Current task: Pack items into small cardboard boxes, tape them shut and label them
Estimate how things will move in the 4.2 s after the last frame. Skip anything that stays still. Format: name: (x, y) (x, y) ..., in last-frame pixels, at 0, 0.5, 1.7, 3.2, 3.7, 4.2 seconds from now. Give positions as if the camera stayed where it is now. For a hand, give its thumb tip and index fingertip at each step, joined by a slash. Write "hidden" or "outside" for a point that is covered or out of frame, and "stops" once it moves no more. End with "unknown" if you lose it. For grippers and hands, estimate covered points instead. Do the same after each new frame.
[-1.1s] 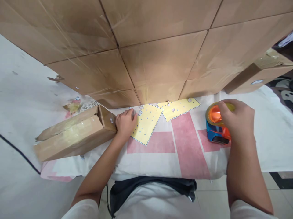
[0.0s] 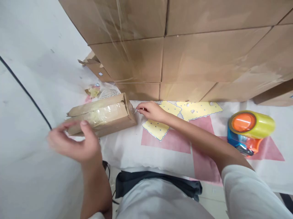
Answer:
small taped cardboard box: (103, 117) (104, 116) (105, 114) hidden hidden outside
left hand: (90, 124)/(78, 122) (84, 119)/(68, 112) (86, 121)/(70, 111) (128, 113)/(127, 107) (129, 116)/(127, 111) (108, 78)/(99, 71)
right hand: (138, 111)/(137, 114) (134, 109)/(132, 109) (136, 121)/(129, 109) unknown

